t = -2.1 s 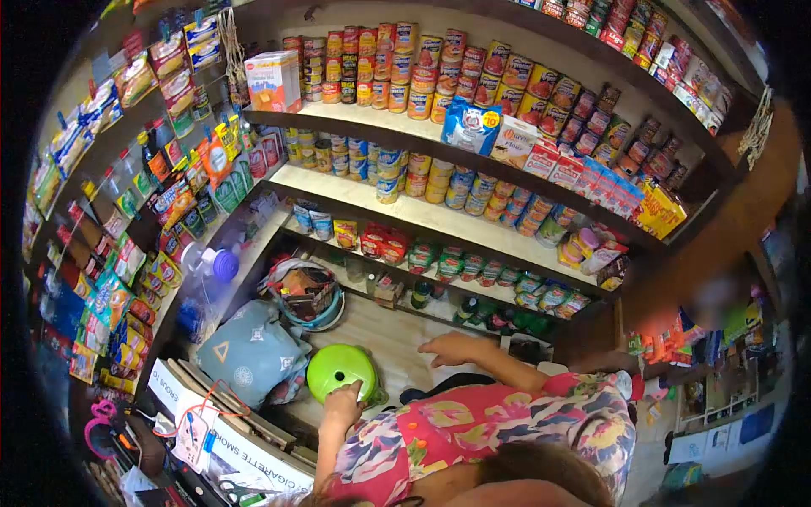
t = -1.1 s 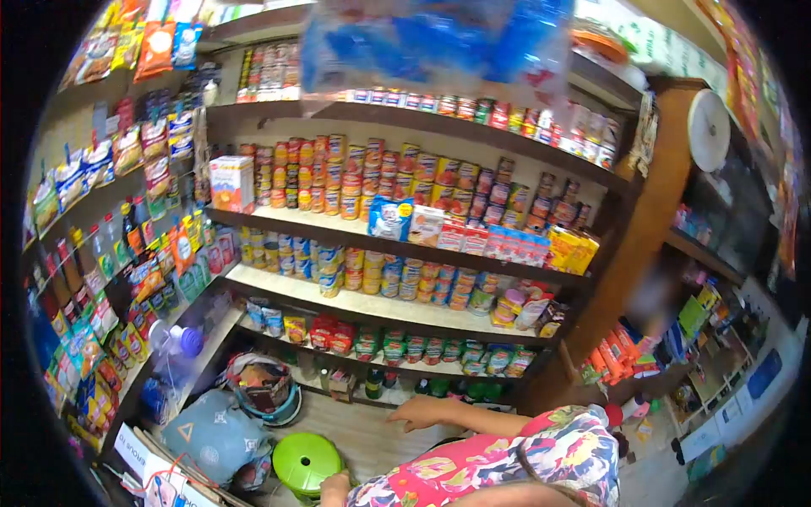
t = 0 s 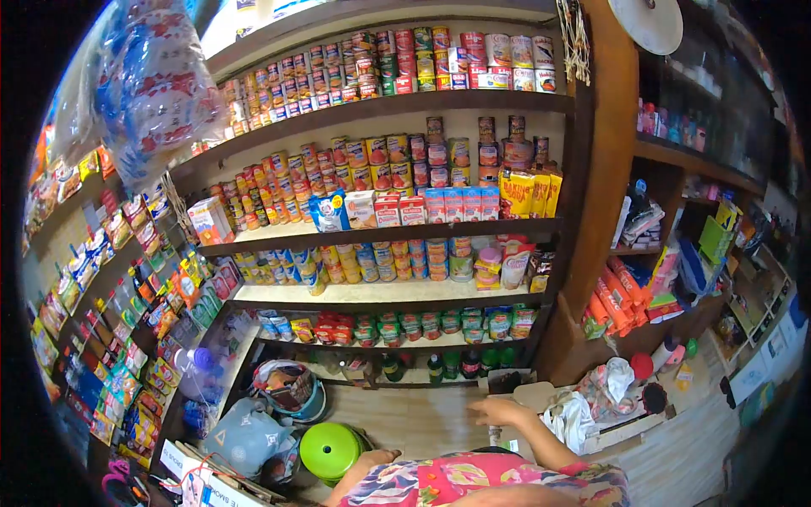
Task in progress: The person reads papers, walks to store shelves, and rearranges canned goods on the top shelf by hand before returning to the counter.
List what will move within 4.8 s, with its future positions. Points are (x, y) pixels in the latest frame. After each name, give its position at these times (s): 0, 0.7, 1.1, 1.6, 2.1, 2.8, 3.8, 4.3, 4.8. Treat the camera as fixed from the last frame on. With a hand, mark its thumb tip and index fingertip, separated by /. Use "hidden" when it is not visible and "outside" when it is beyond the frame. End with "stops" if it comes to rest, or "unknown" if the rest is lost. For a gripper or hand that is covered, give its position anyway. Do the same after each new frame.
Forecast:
left hand: (395, 471)/(397, 456) (404, 387)/(420, 364) (365, 212)/(375, 184) (343, 147)/(343, 114) (349, 133)/(344, 113) (348, 135)/(343, 115) (342, 136)/(341, 117) stops
right hand: (478, 424)/(470, 408) (483, 366)/(474, 351) (423, 190)/(419, 184) (446, 65)/(441, 54) (447, 57)/(450, 51) (440, 70)/(446, 53) (450, 87)/(459, 59) (444, 83)/(459, 62) (455, 82)/(460, 54)

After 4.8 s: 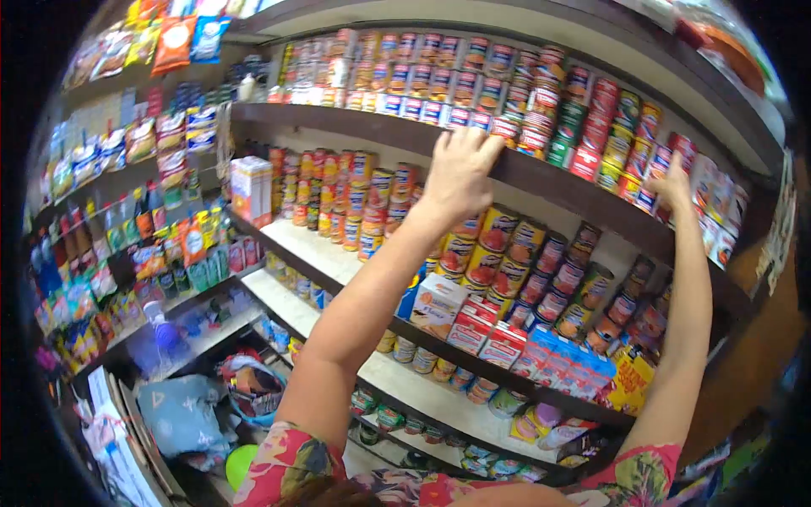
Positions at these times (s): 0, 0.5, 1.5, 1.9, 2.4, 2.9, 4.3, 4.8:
blue 555 tuna can: (578, 84) (578, 84) (578, 84) (578, 84) (579, 84) (592, 80) (663, 126) (660, 125)
right hand: (652, 183)/(675, 151) (652, 180)/(674, 152) (653, 153)/(655, 135) (589, 89)/(600, 74) (580, 75)/(588, 71) (611, 77)/(613, 68) (657, 133)/(676, 111) (496, 138)/(503, 120)

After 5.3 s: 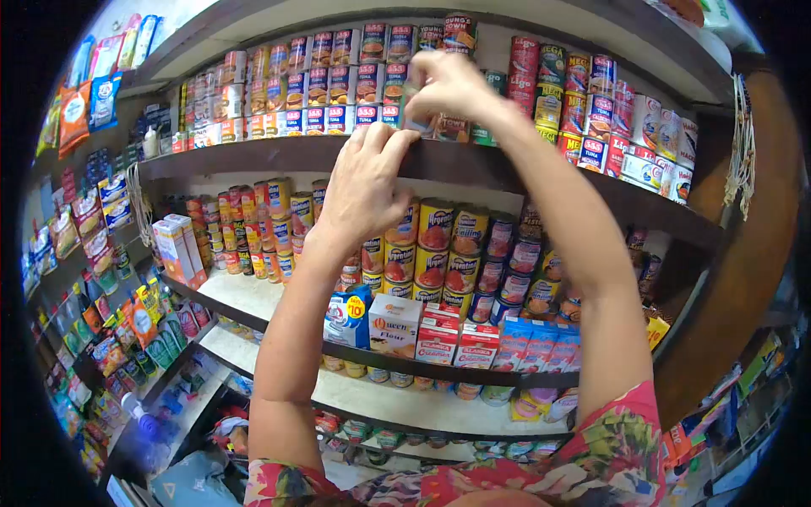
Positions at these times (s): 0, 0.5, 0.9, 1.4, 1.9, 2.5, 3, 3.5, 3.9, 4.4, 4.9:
red Young's Town sardine can: (421, 104) (540, 97) (488, 128) stops
red Ligo sardine can: (525, 56) (525, 56) (525, 56) (525, 56) (500, 45) (489, 47) stops
left hand: (403, 186)/(411, 136) (404, 187)/(413, 135) (403, 186)/(413, 135) (404, 181)/(409, 136) (398, 184)/(411, 134) (395, 184)/(410, 133) (395, 182)/(412, 132) (392, 187)/(409, 136) (389, 183)/(413, 135) (588, 149)/(581, 123) (613, 156)/(576, 102)
right hand: (411, 109)/(425, 85) (538, 72)/(552, 57) (474, 121)/(490, 111) (511, 133)/(519, 115) (507, 31)/(519, 24) (491, 65)/(487, 27) (488, 58)/(481, 30) (557, 45)/(561, 19) (590, 112)/(604, 61) (594, 88)/(610, 55) (611, 85)/(615, 61)

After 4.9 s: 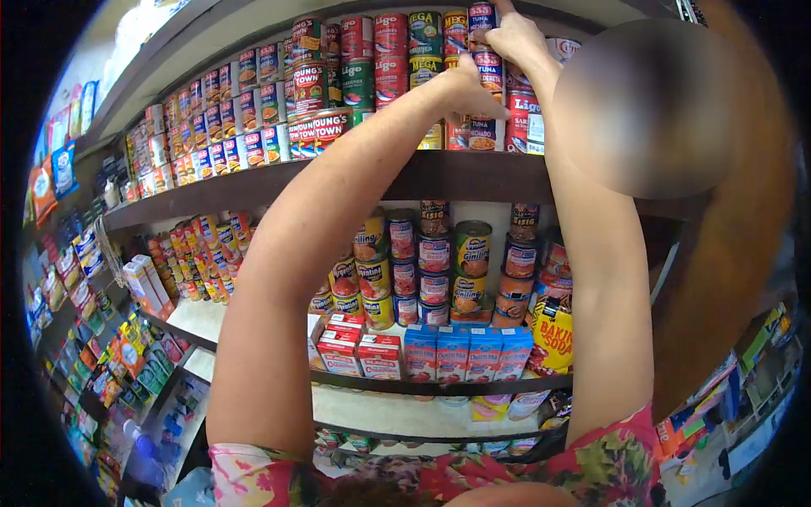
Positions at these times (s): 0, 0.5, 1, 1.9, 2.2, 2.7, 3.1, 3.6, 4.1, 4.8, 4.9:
blue 555 tuna can: (488, 75) (491, 70) (503, 67) (289, 85) (241, 101) (261, 99) stops
blue 555 tuna can: (482, 131) (481, 126) (486, 128) (282, 143) (233, 156) (248, 153) stops
blue 555 tuna can: (482, 25) (482, 11) (506, 10) (243, 70) (240, 52) (258, 56) stops
red Young's Town sardine can: (308, 39) (308, 39) (308, 39) (308, 39) (308, 39) (305, 40) (302, 41) (301, 49) (423, 21) (483, 76) (480, 76)
red Young's Town sardine can: (310, 86) (310, 86) (310, 86) (310, 86) (310, 86) (310, 86) (308, 94) (301, 90) (426, 82) (488, 126) (487, 127)
left hand: (507, 120)/(456, 67) (503, 118)/(450, 47) (512, 114)/(473, 39) (227, 108)/(203, 49) (255, 125)/(233, 83) (270, 140)/(237, 88) (271, 141)/(239, 88) (316, 133)/(291, 97) (318, 140)/(310, 110) (308, 136)/(295, 116) (308, 137)/(295, 115)
right hand: (497, 34)/(503, 6) (477, 34)/outside (487, 27)/outside (212, 61)/outside (219, 86)/(230, 37) (253, 69)/(261, 34) (293, 83)/(311, 55) (292, 59)/(314, 2) (416, 64)/outside (487, 120)/(489, 40) (485, 117)/(485, 39)

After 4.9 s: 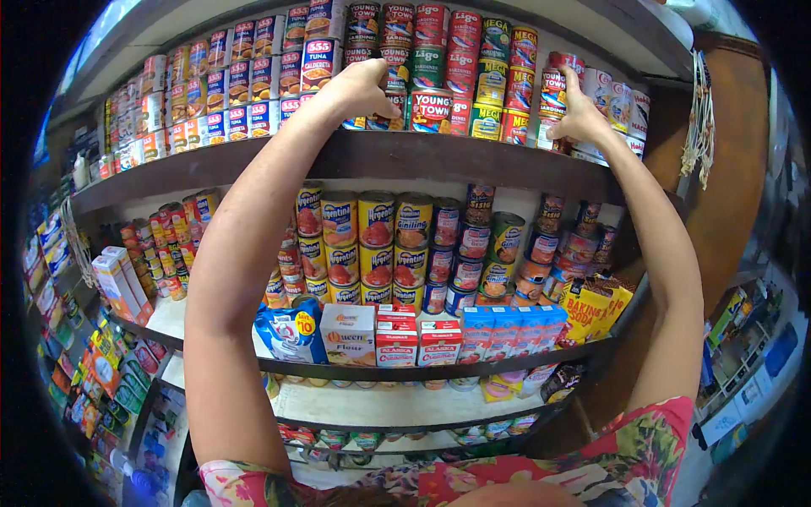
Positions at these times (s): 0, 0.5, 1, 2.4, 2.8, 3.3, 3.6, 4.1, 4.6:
red Young's Town sardine can: (387, 106) (386, 106) (470, 31) (552, 49) stops
left hand: (395, 111)/(379, 85) (396, 105)/(380, 81) (476, 37)/(449, 20) (443, 132)/(420, 76) (443, 132)/(423, 75) (444, 129)/(429, 73) (444, 130)/(431, 77) (439, 130)/(431, 79) (434, 126)/(436, 75)
right hand: (550, 126)/(562, 63) (541, 119)/(565, 61) (461, 61)/(490, 4) (532, 82)/(573, 44) (542, 99)/(576, 67) (537, 116)/(570, 81) (537, 112)/(575, 75) (640, 146)/(636, 136) (641, 176)/(624, 171)

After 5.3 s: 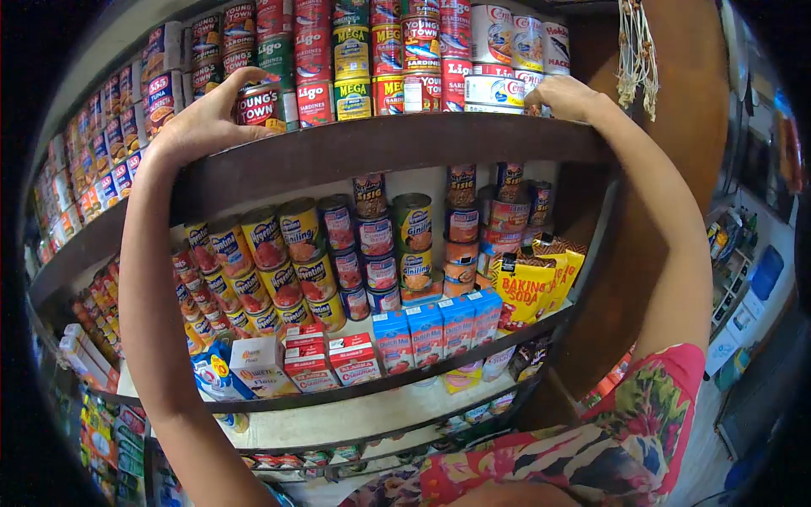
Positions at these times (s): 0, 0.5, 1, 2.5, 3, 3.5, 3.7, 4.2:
red Young's Town sardine can: (260, 109) (260, 109) (260, 109) (260, 109) (260, 109) (260, 109) (261, 117) (280, 92)
left hand: (266, 134)/(266, 76) (281, 141)/(265, 78) (278, 149)/(261, 89) (276, 139)/(266, 86) (277, 136)/(268, 82) (261, 153)/(251, 103) (261, 145)/(257, 95) (183, 100)/(186, 80)
right hand: (552, 106)/(521, 105) (527, 90)/(491, 79) (505, 83)/(486, 79) (480, 87)/(488, 55) (437, 101)/(410, 102) (325, 81)/(316, 57) (236, 123)/(248, 81) (247, 81)/(267, 36)

